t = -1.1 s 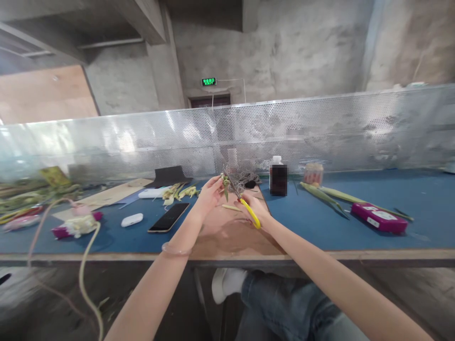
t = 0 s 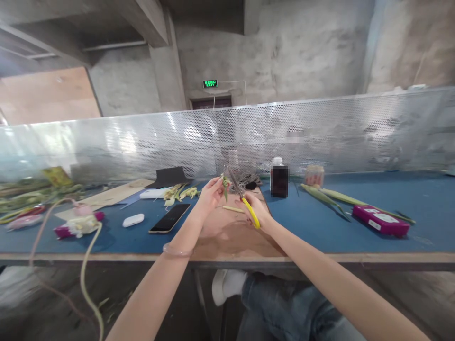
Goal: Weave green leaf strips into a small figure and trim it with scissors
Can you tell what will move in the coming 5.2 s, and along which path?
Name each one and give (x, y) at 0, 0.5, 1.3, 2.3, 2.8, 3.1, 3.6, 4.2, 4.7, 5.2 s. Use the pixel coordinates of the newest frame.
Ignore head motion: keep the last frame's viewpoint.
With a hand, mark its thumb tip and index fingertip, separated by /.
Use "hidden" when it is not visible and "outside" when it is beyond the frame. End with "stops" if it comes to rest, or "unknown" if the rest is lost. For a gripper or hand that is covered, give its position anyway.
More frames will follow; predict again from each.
small woven green leaf figure: (225, 187) (223, 186) (238, 191) (237, 206) (225, 184) stops
left hand: (223, 180)/(222, 179) (222, 179)/(223, 182) (233, 192)/(233, 184) (239, 202)/(241, 197) (225, 182)/(226, 182) stops

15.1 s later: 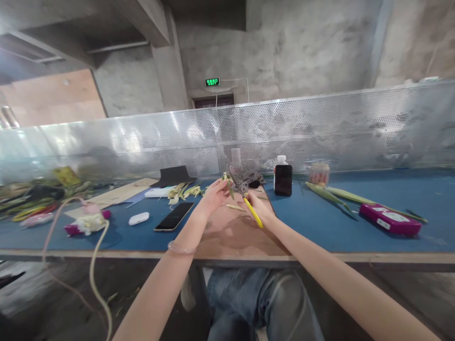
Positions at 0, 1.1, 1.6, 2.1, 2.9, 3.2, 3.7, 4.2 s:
scissors with red and yellow handles: (246, 199) (246, 196) (246, 197) (246, 197) (247, 196) (247, 196) (247, 195) (260, 186)
right hand: (241, 203)/(247, 204) (245, 201)/(250, 195) (245, 201)/(250, 195) (246, 201)/(250, 195) (246, 200)/(251, 195) (247, 201)/(251, 193) (248, 200)/(251, 195) (258, 192)/(265, 186)

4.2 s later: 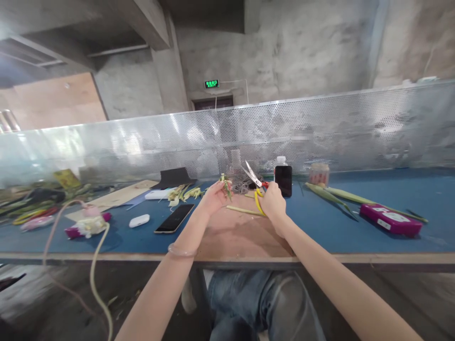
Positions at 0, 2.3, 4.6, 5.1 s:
small woven green leaf figure: (225, 185) (230, 195) (231, 198) (231, 198)
scissors with red and yellow handles: (260, 188) (265, 208) stops
left hand: (225, 182)/(227, 182) (230, 189)/(231, 191) (232, 194)/(233, 195) (232, 194)/(234, 195)
right hand: (259, 193)/(266, 187) (251, 179)/(251, 180) unknown

